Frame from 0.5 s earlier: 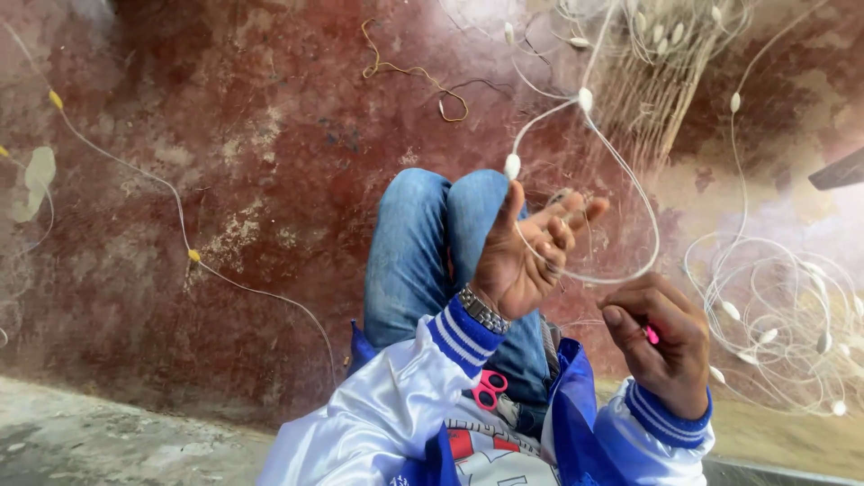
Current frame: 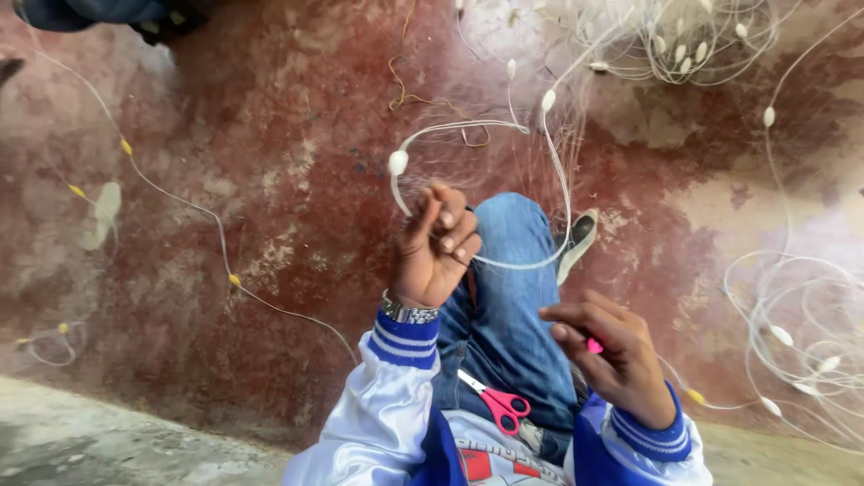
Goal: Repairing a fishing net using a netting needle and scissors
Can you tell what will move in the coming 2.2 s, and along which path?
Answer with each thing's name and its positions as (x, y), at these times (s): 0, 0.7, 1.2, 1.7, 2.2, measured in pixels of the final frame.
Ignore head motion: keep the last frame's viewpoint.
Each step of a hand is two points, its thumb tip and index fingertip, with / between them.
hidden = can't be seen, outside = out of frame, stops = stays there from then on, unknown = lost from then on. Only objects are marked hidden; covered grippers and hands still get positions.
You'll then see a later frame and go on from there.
pink netting needle: (594, 346) (551, 304) (582, 188) (579, 235) (566, 255)
fishing net with white float line: (479, 189) (443, 167) (448, 164) (431, 168) (444, 166)
left hand: (429, 197)/(445, 197) (403, 191)/(384, 193) (442, 202)/(411, 199) (468, 214)/(429, 210) (484, 225)/(443, 210)
right hand: (555, 331)/(543, 316) (517, 295)/(509, 267) (607, 162)/(560, 202) (551, 245)/(547, 272) (527, 277)/(544, 288)

